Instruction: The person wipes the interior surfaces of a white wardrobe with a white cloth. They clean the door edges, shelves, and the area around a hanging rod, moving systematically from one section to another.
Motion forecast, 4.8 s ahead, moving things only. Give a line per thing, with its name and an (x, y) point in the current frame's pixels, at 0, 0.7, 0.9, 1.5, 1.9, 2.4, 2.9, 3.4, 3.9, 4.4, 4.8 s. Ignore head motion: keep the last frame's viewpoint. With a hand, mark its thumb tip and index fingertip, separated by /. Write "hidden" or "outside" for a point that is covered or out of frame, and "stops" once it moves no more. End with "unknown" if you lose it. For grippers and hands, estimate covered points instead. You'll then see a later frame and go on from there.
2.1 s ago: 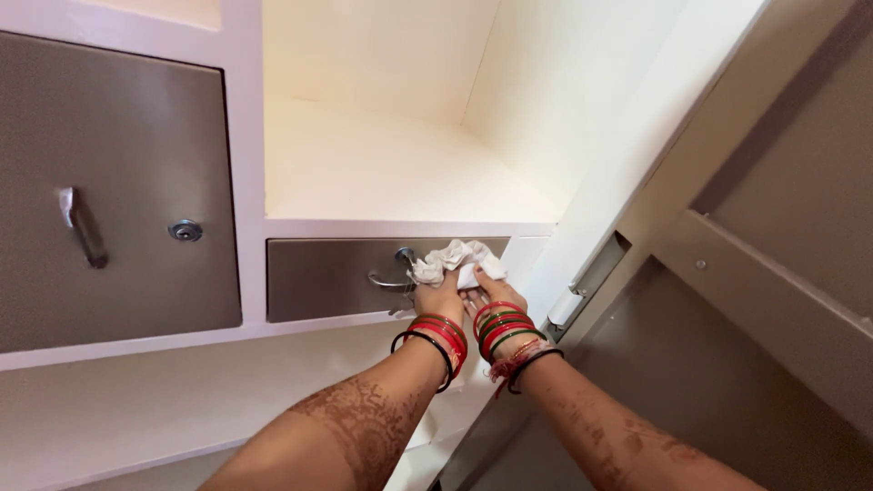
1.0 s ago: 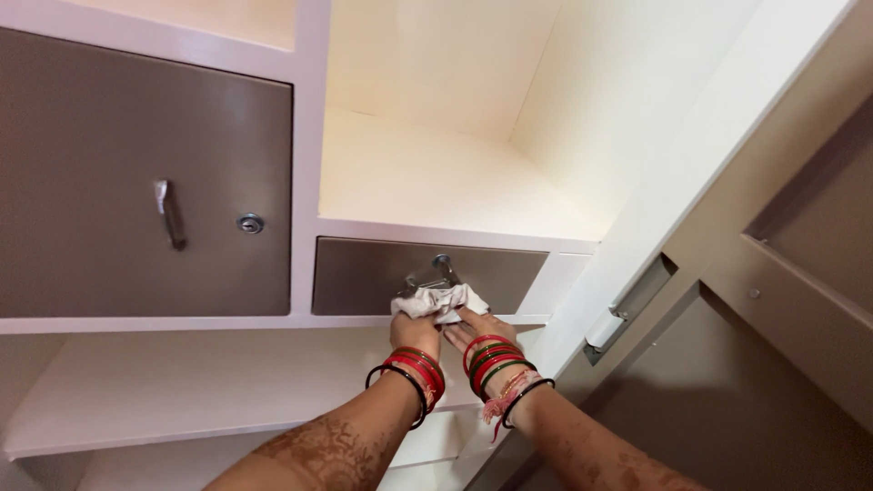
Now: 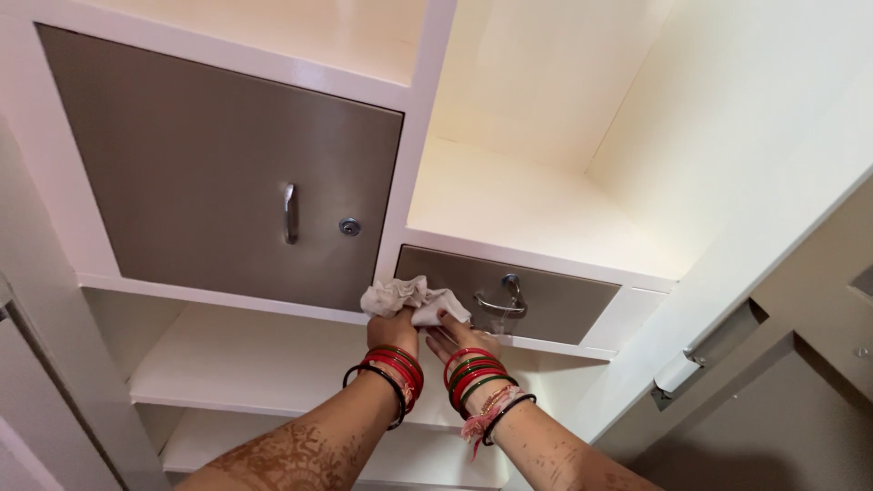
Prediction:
white cloth: (413, 300) (417, 265) (437, 262) (465, 278) (486, 293) (508, 306) (493, 303) (485, 256) (542, 235) (531, 219) (461, 219)
left hand: (410, 299)/(410, 314) (419, 263)/(418, 284) (444, 262)/(437, 287) (479, 285)/(470, 302) (509, 309)/(490, 307) (533, 326)/(516, 322) (511, 326)/(495, 321) (502, 274)/(474, 267) (539, 265)/(523, 245) (507, 239)/(508, 210) (464, 239)/(457, 211)
right hand: (444, 314)/(442, 317) (455, 293)/(446, 291) (470, 289)/(446, 292) (495, 311)/(482, 313) (514, 332)/(498, 328) (534, 335)/(518, 333) (525, 341)/(520, 339) (518, 348)/(518, 336) (531, 348)/(525, 332) (548, 295)/(541, 285) (506, 231)/(522, 207)

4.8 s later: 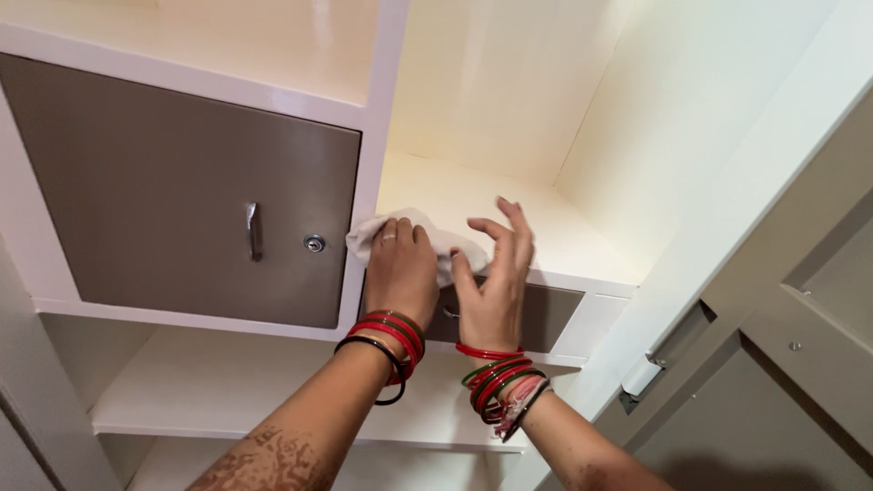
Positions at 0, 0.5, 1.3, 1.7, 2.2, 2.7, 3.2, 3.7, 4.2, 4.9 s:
white cloth: (420, 240) (406, 226) (454, 236) (496, 241) (535, 245) (564, 247) (585, 246) (605, 258) stops
left hand: (423, 259)/(416, 232) (437, 262)/(428, 220) (499, 271)/(493, 233) (536, 273)/(529, 237) (571, 281)/(569, 245) (599, 280)/(594, 250) (619, 266)/(612, 264) (631, 264)/(650, 265) (634, 257)/(651, 263) (629, 259)/(643, 261)
right hand: (459, 251)/(474, 226) (442, 258)/(445, 235) (510, 253)/(506, 241) (550, 261)/(545, 250) (589, 274)/(583, 259) (613, 282)/(619, 267) (614, 285)/(631, 268) (614, 284)/(638, 264) (611, 277)/(634, 257) (615, 272)/(625, 258)

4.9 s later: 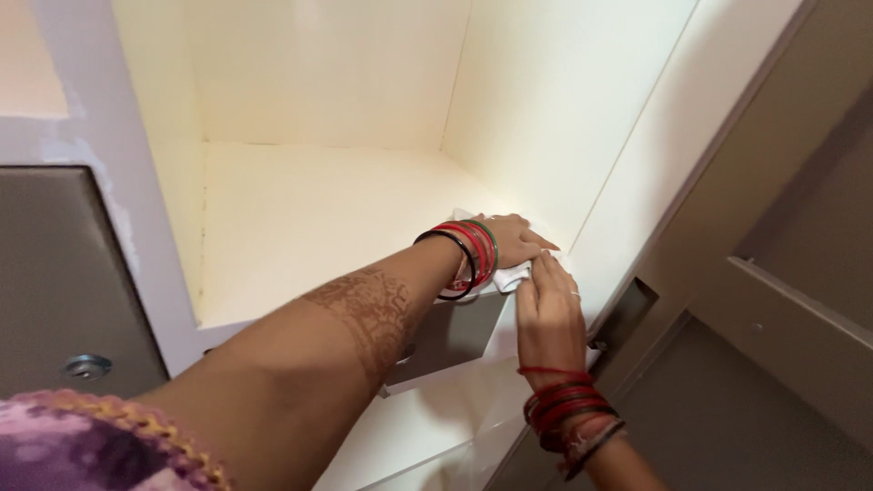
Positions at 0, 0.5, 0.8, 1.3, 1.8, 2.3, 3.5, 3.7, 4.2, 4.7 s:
white cloth: (507, 256) (496, 247) (485, 233) (464, 209) (440, 186) (425, 182) (389, 171) (380, 164) (366, 160) (363, 159)
left hand: (540, 251)/(554, 248) (526, 244)/(541, 237) (517, 229)/(528, 224) (494, 213)/(513, 201) (476, 192)/(483, 180) (464, 198)/(471, 177) (423, 195)/(434, 164) (412, 193)/(427, 158) (404, 173)/(416, 153) (409, 172)/(412, 148)
right hand: (531, 282)/(538, 257) (527, 255)/(528, 272) (518, 234)/(517, 253) (505, 205)/(508, 230) (482, 194)/(482, 206) (470, 190)/(472, 202) (435, 176)/(433, 178) (431, 168)/(427, 172) (416, 164)/(419, 169) (416, 168)/(409, 170)

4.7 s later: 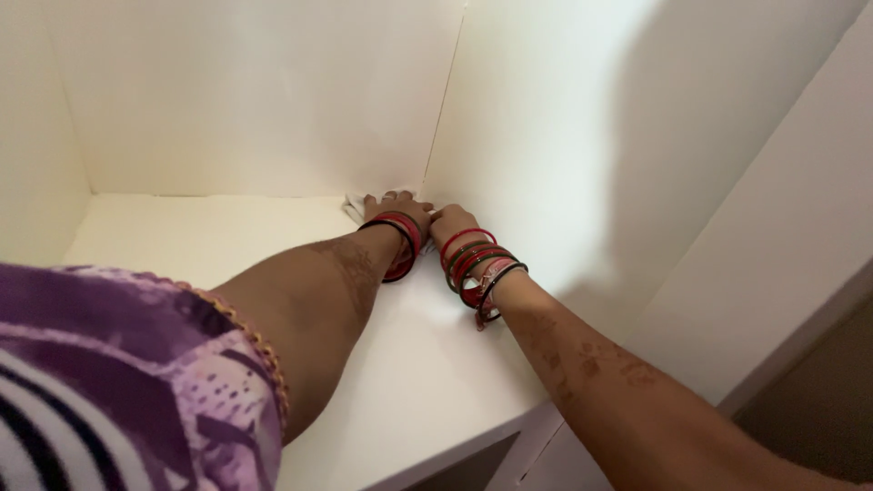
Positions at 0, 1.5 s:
white cloth: (387, 218) (362, 220)
left hand: (430, 228)/(433, 205) (420, 221)/(393, 222)

